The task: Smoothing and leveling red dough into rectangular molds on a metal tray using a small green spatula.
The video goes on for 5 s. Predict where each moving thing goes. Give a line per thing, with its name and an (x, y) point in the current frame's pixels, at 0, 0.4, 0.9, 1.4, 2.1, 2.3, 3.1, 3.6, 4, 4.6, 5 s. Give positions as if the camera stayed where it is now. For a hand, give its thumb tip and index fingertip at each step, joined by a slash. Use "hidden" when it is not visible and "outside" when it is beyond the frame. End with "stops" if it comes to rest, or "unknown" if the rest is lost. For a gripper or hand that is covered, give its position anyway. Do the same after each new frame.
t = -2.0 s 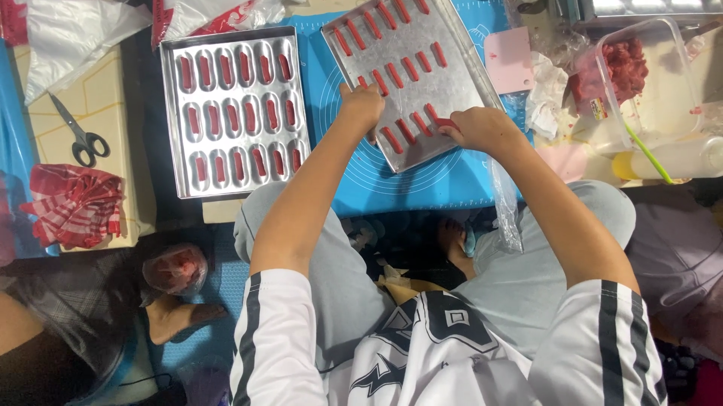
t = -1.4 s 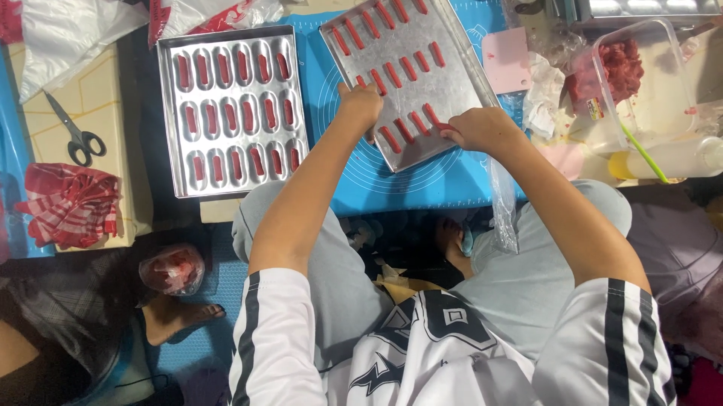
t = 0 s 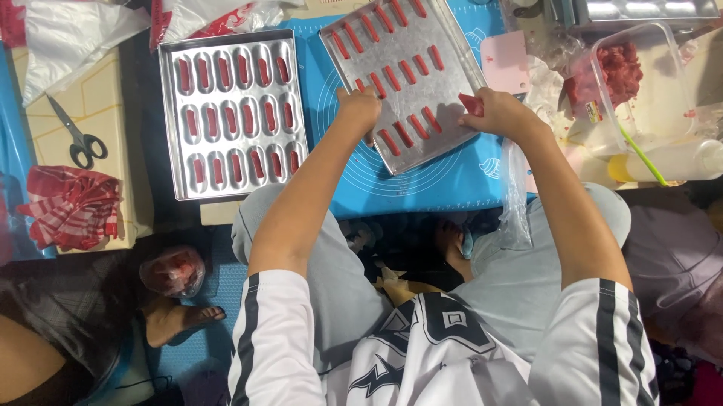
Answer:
clear piping bag of red dough: (508, 144) (513, 142) (504, 145) (499, 149) (495, 150) (495, 151) (497, 152) (498, 154) (497, 157) (493, 161) (491, 161)
left hand: (366, 126)/(373, 109) (366, 136)/(372, 112) (365, 150)/(369, 118) stops
right hand: (460, 118)/(477, 103) (472, 113)/(485, 106) (462, 114)/(476, 108) (447, 112)/(469, 118) (444, 113)/(466, 122) (445, 113)/(467, 122) (448, 118)/(468, 128) (450, 119)/(470, 133) (450, 123)/(471, 134) (455, 128)/(472, 138) (454, 132)/(472, 140)

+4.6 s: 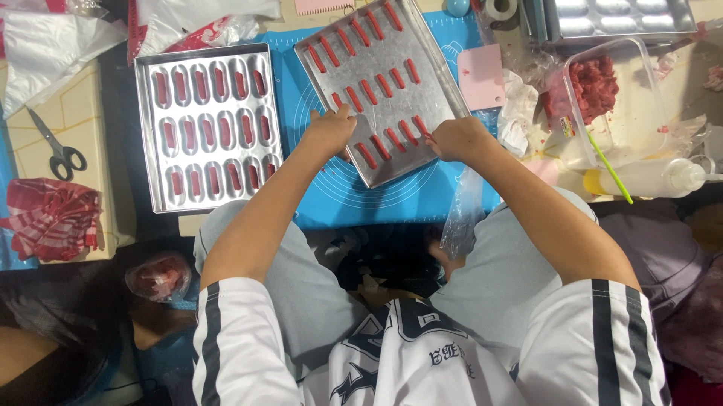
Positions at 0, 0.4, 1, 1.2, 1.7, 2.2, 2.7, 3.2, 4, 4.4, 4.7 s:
clear piping bag of red dough: (470, 168) (468, 168) (471, 159) (471, 144) (465, 140) (473, 129) (480, 130) (486, 139) (478, 154) stops
right hand: (432, 135)/(449, 146) (431, 140)/(449, 147) (435, 134)/(451, 141) (436, 124)/(452, 129) (440, 120)/(449, 107) (455, 92)/(460, 95) (453, 87)/(460, 103) (447, 104)/(460, 107) (433, 118)/(454, 122) (435, 120)/(454, 124) (436, 122)/(456, 127)

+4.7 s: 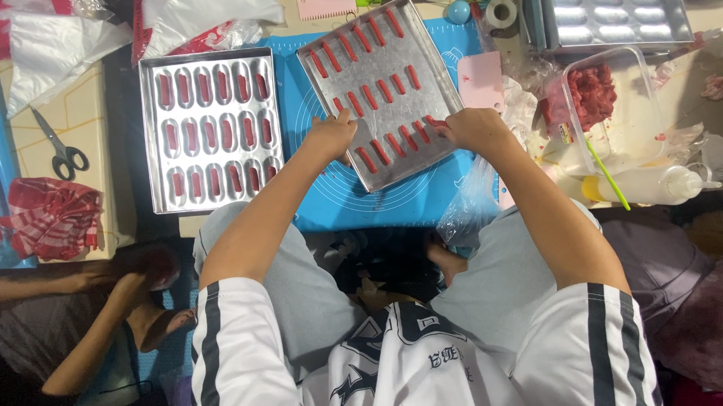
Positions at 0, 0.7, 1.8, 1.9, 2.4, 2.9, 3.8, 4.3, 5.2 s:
flat metal baking tray with red dough strips: (385, 95) (385, 94) (384, 94) (384, 93) (384, 95) (387, 95) (368, 103) (366, 100) (374, 110)
clear piping bag of red dough: (481, 160) (484, 164) (484, 171) (483, 170) (491, 168) (535, 143) (517, 142) stops
small green spatula: (608, 175) (608, 175) (608, 175) (608, 175) (608, 175) (608, 175) (608, 175) (608, 175) (501, 83)
left hand: (347, 163)/(350, 131) (347, 163)/(350, 130) (347, 163)/(350, 129) (347, 163)/(350, 129) (347, 163)/(350, 129) (340, 129)/(336, 117) (313, 142)/(307, 131) (312, 136)/(310, 119) (312, 142)/(324, 100)
right hand: (437, 126)/(457, 131) (441, 128)/(458, 141) (444, 137)/(462, 149) (444, 136)/(462, 150) (454, 137)/(466, 147) (525, 120)/(537, 99) (603, 75)/(620, 60) (562, 138)/(561, 125) (519, 96)/(510, 74)

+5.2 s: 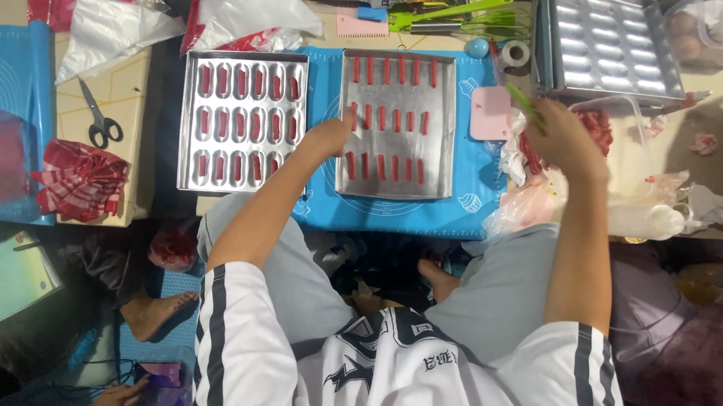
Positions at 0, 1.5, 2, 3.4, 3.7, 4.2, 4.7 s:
flat metal baking tray with red dough strips: (396, 124) (418, 153) (415, 145) (413, 166) stops
small green spatula: (525, 106) (395, 141) (402, 128) (409, 141) (403, 166) (365, 103) (380, 106)
left hand: (331, 149)/(348, 110) (346, 121)/(340, 115) (350, 104)/(341, 93) (362, 179)/(349, 133) (359, 194)/(350, 142) (339, 211)/(356, 183) (342, 218)/(359, 192)
right hand: (536, 124)/(529, 104) (416, 149)/(406, 135) (436, 134)/(417, 134) (395, 115)/(407, 123) (406, 166)/(407, 164) (389, 110)/(394, 127) (411, 108)/(413, 121)

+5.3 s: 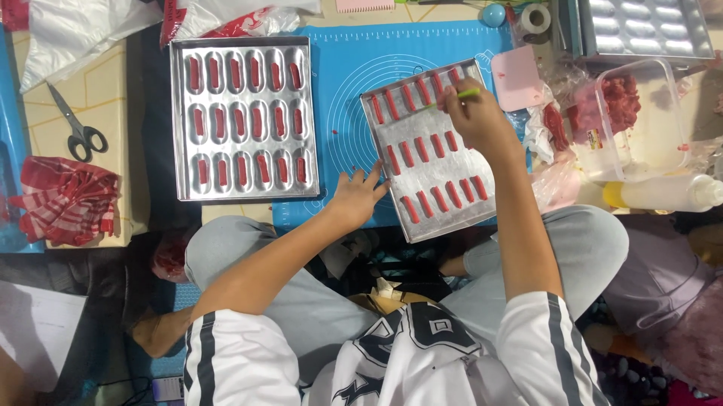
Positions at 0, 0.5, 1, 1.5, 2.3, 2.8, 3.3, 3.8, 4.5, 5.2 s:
small green spatula: (453, 98) (467, 108) (485, 105) (498, 89) (409, 144) (427, 173) (429, 183) (451, 178) (471, 160) (489, 150)
right hand: (444, 91)/(446, 109) (466, 99)/(456, 113) (485, 97)/(477, 120) (496, 79)/(485, 97) (404, 141)/(403, 149) (422, 169)/(420, 180) (425, 178)/(432, 187) (448, 169)/(450, 183) (467, 150)/(464, 166) (494, 141)/(478, 159)

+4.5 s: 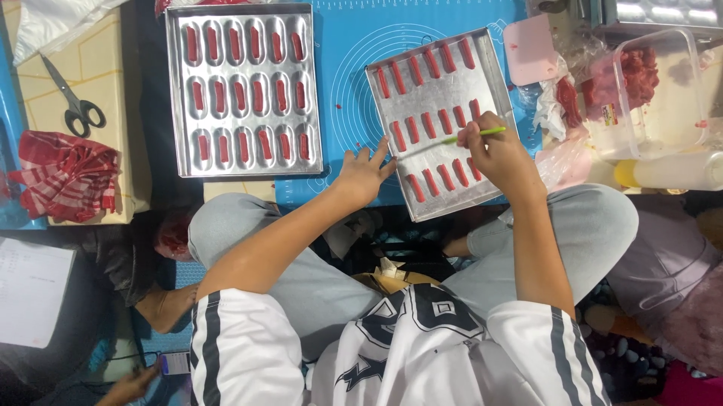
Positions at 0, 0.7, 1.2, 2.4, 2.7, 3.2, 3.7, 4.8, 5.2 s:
flat metal baking tray with red dough strips: (445, 124) (445, 124) (441, 129) (454, 140) (446, 136) stops
small green spatula: (474, 135) (494, 125) (472, 167) (500, 149) (501, 164) (490, 162) (415, 156) (415, 192) (428, 162)
left hand: (373, 184)/(392, 161) (373, 187)/(390, 161) (386, 195)/(379, 156) (390, 213)/(381, 170) (390, 212)/(381, 171) (390, 209)/(382, 170) (390, 198)/(378, 154) stops
right hand: (471, 124)/(468, 142) (499, 115)/(482, 135) (474, 165)/(462, 172) (496, 146)/(492, 150) (501, 160)/(495, 166) (487, 158)/(483, 163) (410, 156)/(410, 157) (407, 192)/(409, 197) (422, 160)/(422, 166)

